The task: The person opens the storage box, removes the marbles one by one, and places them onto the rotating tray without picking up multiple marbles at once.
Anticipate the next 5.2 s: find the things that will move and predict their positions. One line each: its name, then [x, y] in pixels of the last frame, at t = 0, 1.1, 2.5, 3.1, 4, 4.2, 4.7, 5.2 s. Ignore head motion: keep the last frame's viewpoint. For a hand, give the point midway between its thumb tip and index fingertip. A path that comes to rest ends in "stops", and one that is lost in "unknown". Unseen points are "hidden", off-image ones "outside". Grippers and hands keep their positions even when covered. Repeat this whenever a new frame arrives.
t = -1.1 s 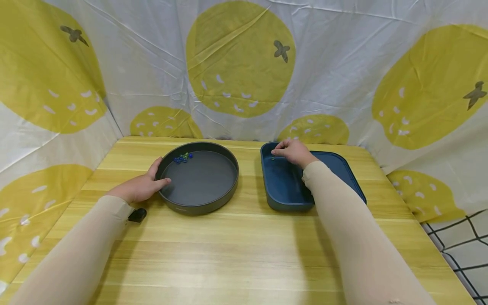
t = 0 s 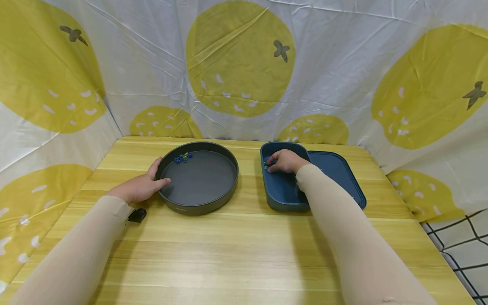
green glass marble: [265, 167] [267, 170] [170, 163] stops
blue-green glass marble: hidden hidden hidden hidden [265, 164] [265, 164] [265, 176] [266, 176]
right hand: [273, 168] [271, 170] [227, 163] [282, 152] [278, 165] [276, 167] [271, 175] [271, 175]

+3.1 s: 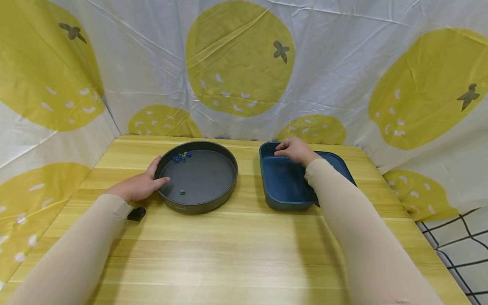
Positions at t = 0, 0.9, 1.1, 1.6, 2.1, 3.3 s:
blue-green glass marble: hidden [265, 163] [265, 163] [265, 175] [266, 176] [234, 155]
right hand: [281, 152] [277, 164] [274, 167] [270, 175] [270, 174] [238, 156]

